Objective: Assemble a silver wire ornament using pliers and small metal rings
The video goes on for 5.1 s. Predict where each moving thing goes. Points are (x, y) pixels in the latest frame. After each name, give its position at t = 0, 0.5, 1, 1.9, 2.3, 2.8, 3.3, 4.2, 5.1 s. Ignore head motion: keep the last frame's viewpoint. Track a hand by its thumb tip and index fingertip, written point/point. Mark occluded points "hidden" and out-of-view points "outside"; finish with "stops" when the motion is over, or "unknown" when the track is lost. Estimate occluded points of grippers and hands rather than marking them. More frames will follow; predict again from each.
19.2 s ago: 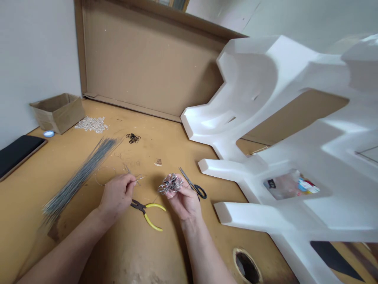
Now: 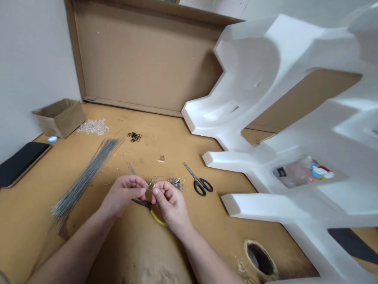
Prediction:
left hand: (147, 190)/(147, 187) (148, 188)/(149, 187) (145, 186)/(147, 190) (144, 180)/(144, 184) (147, 185)/(148, 187) (147, 185)/(147, 186) (144, 180)/(145, 183) (149, 185)/(148, 189) (147, 185)/(147, 190)
right hand: (153, 185)/(154, 193) (154, 185)/(155, 193) (151, 187)/(154, 194) (165, 182)/(166, 182) (159, 183)/(157, 185) (158, 184)/(158, 188) (162, 183)/(163, 184) (151, 188)/(152, 197) (152, 190)/(155, 199)

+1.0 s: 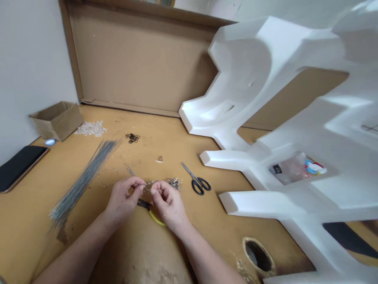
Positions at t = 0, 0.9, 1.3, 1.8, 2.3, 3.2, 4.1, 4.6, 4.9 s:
left hand: (143, 186)/(145, 190) (141, 181)/(141, 185) (145, 186)/(146, 187) (145, 185)/(145, 187) (142, 180)/(143, 183) (146, 185)/(146, 190) (145, 185)/(145, 190) (143, 185)/(143, 189) (135, 177)/(134, 179)
right hand: (149, 187)/(152, 194) (162, 182)/(163, 182) (157, 183)/(155, 185) (155, 184)/(156, 188) (160, 183)/(161, 184) (148, 188)/(150, 197) (150, 190)/(153, 199) (149, 190)/(152, 199) (158, 183)/(161, 193)

